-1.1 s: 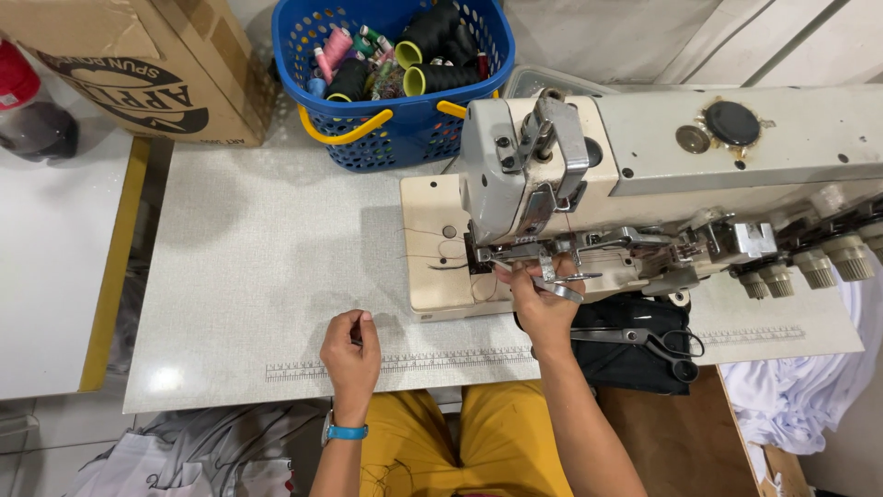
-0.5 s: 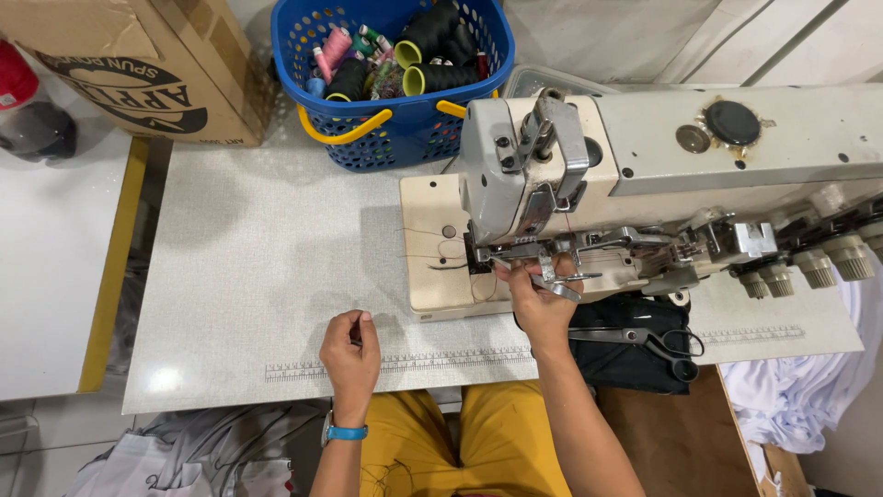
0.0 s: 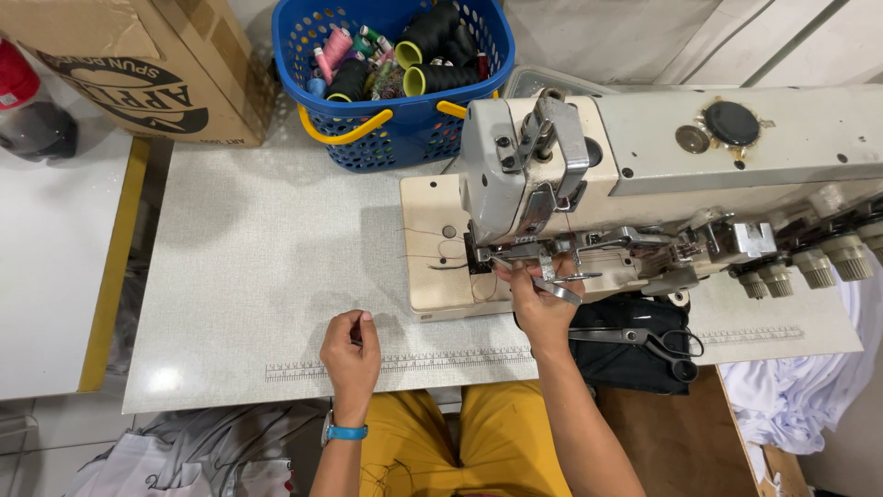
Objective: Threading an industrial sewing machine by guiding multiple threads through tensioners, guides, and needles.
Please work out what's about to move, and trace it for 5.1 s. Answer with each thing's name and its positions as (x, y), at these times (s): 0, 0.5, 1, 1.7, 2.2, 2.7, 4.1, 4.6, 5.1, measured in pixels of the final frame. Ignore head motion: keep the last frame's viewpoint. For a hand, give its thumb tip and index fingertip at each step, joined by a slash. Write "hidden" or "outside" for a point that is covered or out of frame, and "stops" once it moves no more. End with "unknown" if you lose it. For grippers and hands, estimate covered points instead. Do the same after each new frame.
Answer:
metal tweezers: (542, 283) (539, 283) (540, 283) (537, 283) (558, 281) (558, 289) (558, 395) (602, 410) (599, 425)
thin dark thread strand: hidden hidden (464, 257) (464, 248) (431, 227) (444, 238) (431, 239) stops
thin dark thread strand: hidden hidden hidden hidden hidden hidden (519, 351) (522, 367) (529, 373)
left hand: (365, 318)/(369, 321) (365, 317)/(369, 321) (444, 265)/(451, 253) (470, 252)/(462, 258) (388, 218)/(391, 214) (429, 242)/(440, 226) (507, 350)/(510, 354) (503, 374)/(503, 371) (490, 353)/(496, 359)
right hand: (515, 267)/(544, 270) (512, 267)/(533, 276) (510, 269)/(523, 279) (504, 266)/(521, 273) (534, 258)/(553, 269) (546, 275)/(564, 282) (528, 379)/(522, 384) (678, 397)/(606, 390) (551, 404)/(561, 408)

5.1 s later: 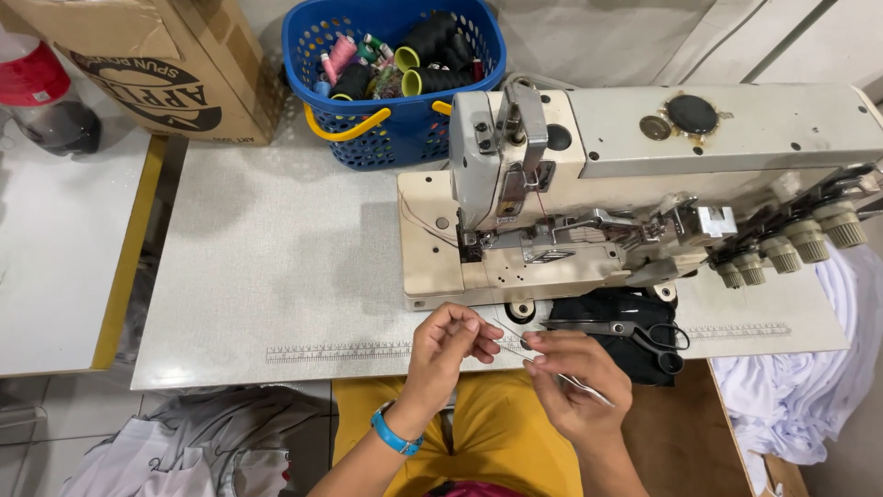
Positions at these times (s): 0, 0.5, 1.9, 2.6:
metal tweezers: (571, 381) (548, 370) (525, 274) (521, 272)
thin dark thread strand: (510, 338) (496, 338) (483, 250) (482, 249)
left hand: (476, 323)/(482, 329) (471, 318)/(476, 329) (334, 304)/(339, 310) (337, 306)/(339, 307)
right hand: (528, 364)/(537, 365) (506, 350)/(514, 362) (500, 260)/(511, 271) (500, 260)/(509, 266)

